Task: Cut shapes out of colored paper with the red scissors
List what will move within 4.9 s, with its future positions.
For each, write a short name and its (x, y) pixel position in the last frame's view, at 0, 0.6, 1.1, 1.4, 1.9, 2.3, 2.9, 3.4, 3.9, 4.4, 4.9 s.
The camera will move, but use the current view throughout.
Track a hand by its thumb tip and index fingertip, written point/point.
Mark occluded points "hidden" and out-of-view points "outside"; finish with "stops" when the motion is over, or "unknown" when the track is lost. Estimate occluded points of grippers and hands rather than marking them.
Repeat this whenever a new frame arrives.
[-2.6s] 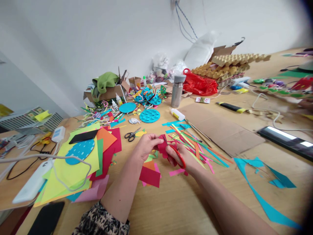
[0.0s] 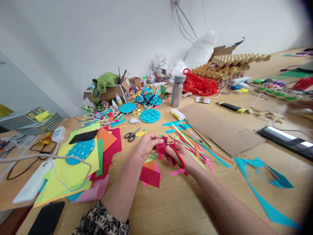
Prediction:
small red paper cut-out shape: (161, 147) (161, 147) (160, 147) (160, 147) (158, 147) (157, 138) (157, 133) stops
right hand: (162, 148)/(170, 159) (161, 149)/(168, 157) (160, 149)/(168, 157) (161, 149)/(168, 157) (161, 149)/(169, 157) (161, 148)/(168, 157) (164, 142)/(169, 154) (163, 143)/(167, 156) (161, 146)/(165, 159) stops

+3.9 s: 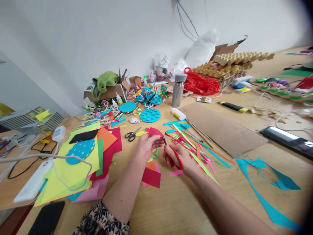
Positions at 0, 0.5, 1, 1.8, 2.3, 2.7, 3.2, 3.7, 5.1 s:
right hand: (161, 146)/(166, 159) (160, 147)/(167, 158) (161, 147)/(167, 159) (161, 147)/(167, 159) (160, 148)/(167, 159) (161, 147)/(169, 158) (161, 147)/(169, 157) (160, 149)/(167, 161) (159, 153)/(168, 162)

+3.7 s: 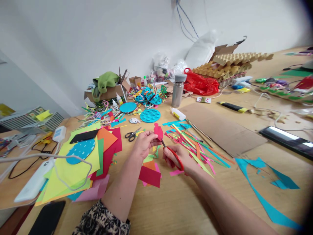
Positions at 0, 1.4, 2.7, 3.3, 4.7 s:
right hand: (160, 149)/(167, 161) (159, 153)/(168, 162) (159, 154)/(168, 163) stops

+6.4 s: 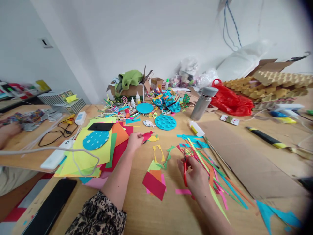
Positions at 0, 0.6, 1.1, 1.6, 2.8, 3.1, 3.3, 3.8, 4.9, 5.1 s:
red-handled scissors: (185, 170) (184, 171) (188, 169) (189, 168) (186, 168) (191, 168) (195, 169) (196, 167) (188, 175) (180, 187)
small red paper cut-out shape: (147, 136) (154, 141) (148, 135) (154, 142) (156, 141) (155, 142) (156, 143) (153, 142) stops
red paper rectangle: (154, 186) (154, 186) (154, 186) (154, 186) (154, 186) (154, 186) (154, 186) (155, 185) (150, 206) (154, 195)
left hand: (144, 138)/(146, 135) (148, 141)/(151, 136) (143, 137)/(144, 130) (148, 142)/(153, 133) (150, 139)/(155, 138) (148, 138)/(154, 135) (153, 140)/(157, 138) (149, 182)/(152, 172) (143, 194)/(142, 188) (149, 187)/(147, 182)
right hand: (179, 160)/(183, 166) (178, 163)/(180, 167) (178, 163)/(180, 166) (180, 162)/(182, 165) (179, 163)/(180, 163) (181, 162)/(184, 162) (184, 162)/(186, 161) (185, 161)/(188, 161) (176, 176)/(176, 173) (167, 205)/(168, 187)

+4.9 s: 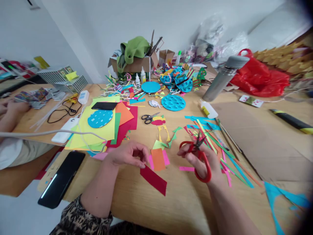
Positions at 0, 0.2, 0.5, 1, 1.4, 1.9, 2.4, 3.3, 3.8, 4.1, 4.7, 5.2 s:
red-handled scissors: (197, 154) (187, 165) (185, 157) (201, 148) (208, 144) (205, 147) (190, 153) (201, 148) (198, 149) stops
red paper rectangle: (154, 180) (158, 170) (167, 163) (181, 152) (185, 146) (182, 147) (170, 155) (161, 110) (161, 109) (161, 109) (154, 108) (148, 107)
left hand: (147, 168)/(146, 163) (153, 163)/(151, 158) (157, 154)/(155, 150) (153, 153)/(150, 154) (153, 152)/(150, 154) (154, 153)/(150, 155) (158, 146)/(152, 154) (157, 112)/(159, 108) unknown
right hand: (183, 154)/(183, 152) (171, 180)/(173, 164) (171, 160)/(177, 160) (187, 148)/(191, 149) (194, 142)/(196, 145) (191, 145)/(192, 145) (177, 154)/(180, 152) (188, 143)/(190, 146) (185, 145)/(188, 147) (184, 145)/(187, 147) (184, 146)/(187, 148) (184, 146)/(187, 149)

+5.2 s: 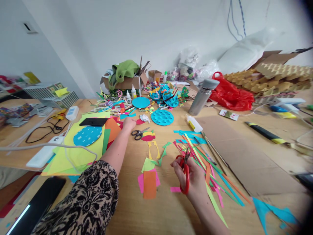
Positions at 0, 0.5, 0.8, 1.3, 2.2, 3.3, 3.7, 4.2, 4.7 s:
red-handled scissors: (185, 168) (185, 168) (185, 168) (184, 167) (184, 166) (223, 164) (223, 164) (214, 165) (205, 162)
yellow paper outline scrap: (153, 149) (153, 149) (153, 149) (153, 149) (153, 149) (157, 148) (161, 145) (166, 141) (166, 141)
left hand: (137, 123)/(137, 121) (137, 123)/(135, 117) (140, 125)/(140, 125) (149, 117)/(147, 114) (147, 119)/(148, 113) (160, 159)/(155, 150) (164, 145)/(167, 143) (151, 170)/(153, 165) (144, 182)/(147, 174)
right hand: (172, 164)/(176, 168) (172, 165)/(176, 168) (172, 164)/(175, 167) (172, 164)/(176, 168) (171, 164)/(176, 167) (209, 155)/(205, 159) (211, 154)/(205, 159) (201, 156)/(197, 161) (192, 156)/(191, 160)

